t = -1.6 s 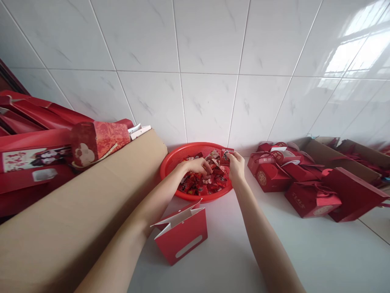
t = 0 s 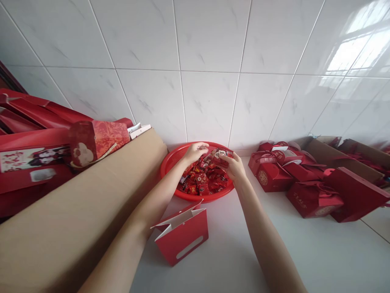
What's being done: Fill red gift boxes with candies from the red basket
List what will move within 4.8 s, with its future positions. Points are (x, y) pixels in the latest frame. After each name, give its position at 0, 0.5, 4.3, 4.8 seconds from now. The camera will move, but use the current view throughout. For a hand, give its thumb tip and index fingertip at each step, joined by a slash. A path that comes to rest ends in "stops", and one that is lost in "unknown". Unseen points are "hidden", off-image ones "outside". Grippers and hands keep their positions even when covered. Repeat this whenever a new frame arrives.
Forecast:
left hand: (210, 154)/(211, 151) (208, 164)/(204, 166) unknown

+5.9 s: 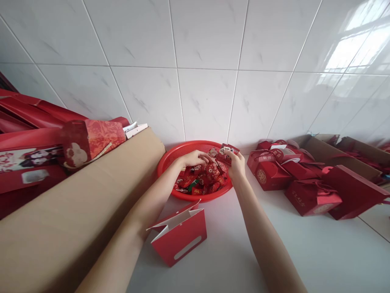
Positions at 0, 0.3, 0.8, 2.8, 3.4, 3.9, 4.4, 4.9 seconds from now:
left hand: (206, 171)/(210, 158) (216, 173)/(216, 170) (212, 146)/(210, 141) (200, 171)/(200, 165) (178, 163)/(185, 156) (193, 173)/(197, 173) (211, 180)/(213, 180) (205, 161)/(207, 161)

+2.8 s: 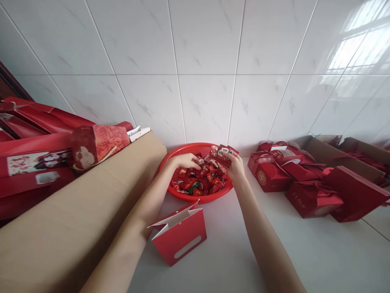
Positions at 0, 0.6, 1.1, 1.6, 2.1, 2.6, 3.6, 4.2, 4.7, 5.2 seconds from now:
red gift box with window: (180, 236) (180, 236) (180, 236) (180, 236) (180, 236) (180, 236) (179, 233) (199, 225) stops
bunch of red and white wrapped candies: (224, 154) (224, 154) (224, 154) (223, 154) (224, 155) (208, 157) (202, 169) (211, 182) (203, 195) (202, 198)
orange-red wrapped candy: hidden hidden hidden hidden (204, 161) (162, 242) hidden hidden hidden hidden
left hand: (201, 172)/(200, 167) (180, 165)/(187, 158) (194, 174)/(198, 175) (212, 181)/(214, 182) (206, 163)/(208, 162) (156, 246)/(171, 245) (169, 212)/(176, 217) (195, 212)/(203, 198) (191, 220)/(199, 194) (190, 221)/(200, 194)
right hand: (223, 152)/(225, 151) (222, 152)/(225, 151) (222, 153)/(224, 151) (222, 153)/(224, 151) (221, 152)/(224, 151) (208, 158)/(207, 154) (198, 172)/(198, 163) (209, 192)/(207, 179) (200, 205)/(194, 197) (198, 204)/(198, 200)

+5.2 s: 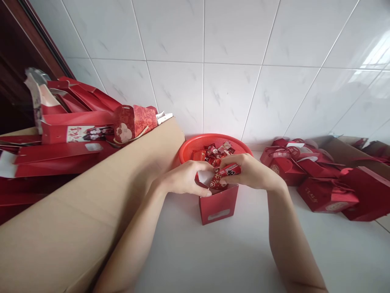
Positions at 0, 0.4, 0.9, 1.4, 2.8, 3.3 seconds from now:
bunch of red and white wrapped candies: (223, 176) (224, 176) (230, 167) (223, 166) hidden hidden
right hand: (220, 180)/(219, 177) (221, 179)/(220, 178) (220, 168)/(222, 168) (221, 166)/(218, 165) (224, 184)/(222, 195) (226, 183)/(222, 195)

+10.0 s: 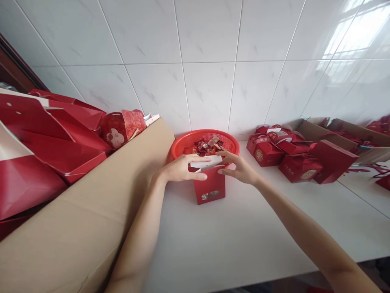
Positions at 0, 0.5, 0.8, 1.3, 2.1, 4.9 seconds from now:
red gift box with window: (210, 183) (204, 170) (202, 169) (205, 175) (216, 173) hidden
bunch of red and white wrapped candies: (210, 195) (203, 185) (200, 185) (203, 186) (217, 184) hidden
left hand: (206, 174)/(212, 160) (200, 151)/(196, 134) (198, 146)/(196, 138) (199, 151)/(198, 150) (205, 153)/(205, 149) (230, 170)/(232, 173)
right hand: (218, 172)/(214, 155) (217, 153)/(214, 148) (215, 146)/(210, 143) (218, 151)/(214, 150) (224, 155)/(226, 158) (215, 204)/(209, 204)

